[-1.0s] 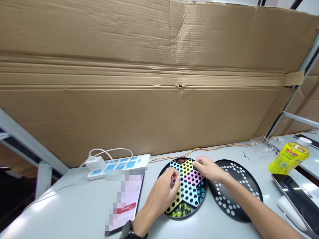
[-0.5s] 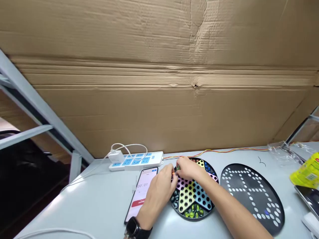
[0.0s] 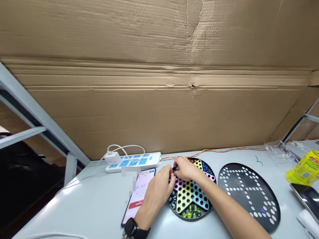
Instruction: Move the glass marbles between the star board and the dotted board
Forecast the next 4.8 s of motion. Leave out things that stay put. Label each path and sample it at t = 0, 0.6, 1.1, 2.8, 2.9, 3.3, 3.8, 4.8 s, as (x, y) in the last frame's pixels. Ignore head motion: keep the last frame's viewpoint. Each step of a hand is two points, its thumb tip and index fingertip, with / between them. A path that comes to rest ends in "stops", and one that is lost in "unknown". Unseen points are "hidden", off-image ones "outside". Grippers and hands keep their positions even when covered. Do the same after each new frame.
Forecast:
round dotted board with black and printed sides: (248, 195) (248, 195) (248, 195) (241, 153) (236, 158) (204, 181) (198, 187) (197, 187)
left hand: (171, 175)/(172, 176) (172, 174)/(173, 176) (172, 173)/(176, 173) (178, 173)/(179, 172) (180, 173)/(181, 172) (182, 170)/(183, 162) (176, 174)/(176, 172) (178, 174)/(178, 165)
right hand: (177, 174)/(174, 168) (179, 170)/(171, 164) (202, 170)/(198, 167) (274, 162)/(269, 157) (272, 158)/(265, 155) (227, 163)/(225, 162) (216, 178)/(213, 169) (213, 178)/(210, 167)

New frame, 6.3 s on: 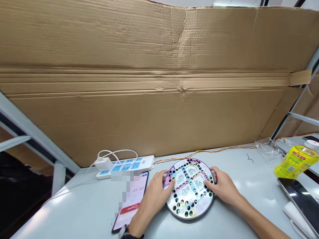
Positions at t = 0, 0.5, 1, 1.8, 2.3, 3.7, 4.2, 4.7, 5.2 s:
round dotted board with black and printed sides: (189, 189) (190, 188) (189, 190) (203, 162) (226, 153) (235, 170) stops
teal glass marble: hidden hidden hidden hidden hidden hidden hidden (221, 187) (230, 192)
left hand: (173, 179)/(170, 172) (174, 178)/(170, 173) (174, 179)/(170, 174) (168, 170)/(173, 168) (171, 182)/(175, 173) stops
right hand: (207, 180)/(208, 175) (207, 181)/(209, 175) (205, 184)/(211, 178) (228, 157)/(227, 158) (235, 163)/(236, 167) (203, 213)/(207, 197) (208, 195)/(204, 196) (216, 171)/(215, 175) (225, 183)/(224, 176)

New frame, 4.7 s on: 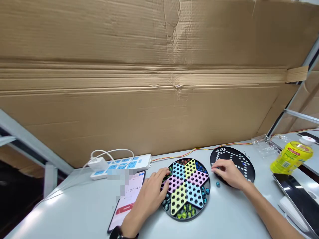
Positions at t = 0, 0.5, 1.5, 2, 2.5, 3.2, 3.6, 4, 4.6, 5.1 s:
round dotted board with black and printed sides: (232, 167) (232, 167) (233, 180) stops
teal glass marble: (218, 184) (227, 188) (227, 185) hidden hidden hidden hidden hidden hidden hidden
right hand: (213, 168)/(212, 172) (222, 180)/(221, 173) (230, 192)/(226, 191) (209, 191)/(205, 188) (209, 194)/(207, 193) (207, 187)/(209, 189) (215, 172)/(215, 172) (208, 193)/(205, 192) (216, 174)/(215, 174) (207, 192)/(206, 193)

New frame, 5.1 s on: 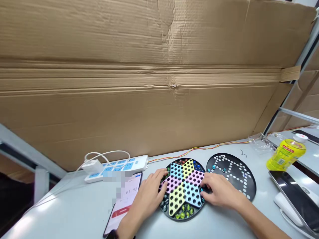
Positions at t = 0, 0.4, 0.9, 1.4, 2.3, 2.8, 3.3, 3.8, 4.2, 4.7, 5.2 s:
dark blue glass marble: hidden hidden hidden hidden hidden hidden hidden hidden (199, 168) (208, 159) (214, 160)
right hand: (205, 192)/(204, 192) (216, 175)/(214, 174) (206, 201)/(203, 200) (206, 199)/(205, 198) (214, 165)/(213, 168) (203, 170)/(197, 169) (201, 171)/(197, 171) (203, 172)/(199, 171) (202, 173)/(200, 175) (210, 164)/(208, 163) (215, 164)/(212, 164)

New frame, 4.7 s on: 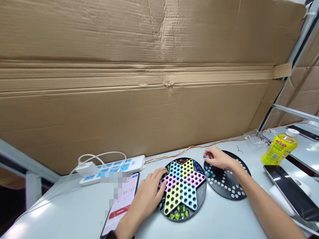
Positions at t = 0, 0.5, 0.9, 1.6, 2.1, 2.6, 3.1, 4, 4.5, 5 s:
right hand: (207, 161)/(205, 161) (211, 161)/(209, 162) (202, 168)/(197, 167) (210, 166)/(209, 167) (199, 170)/(196, 167) (197, 170)/(195, 168) (213, 164)/(211, 163) (209, 165)/(207, 165) (200, 166)/(197, 164) (202, 167)/(201, 166)

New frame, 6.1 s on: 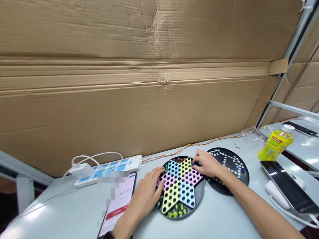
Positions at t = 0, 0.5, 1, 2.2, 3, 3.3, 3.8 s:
right hand: (195, 165)/(194, 164) (209, 161)/(208, 160) (182, 181)/(180, 176) (181, 164)/(183, 167) (201, 154)/(201, 156) (183, 159)/(181, 159) (182, 162)/(180, 164)

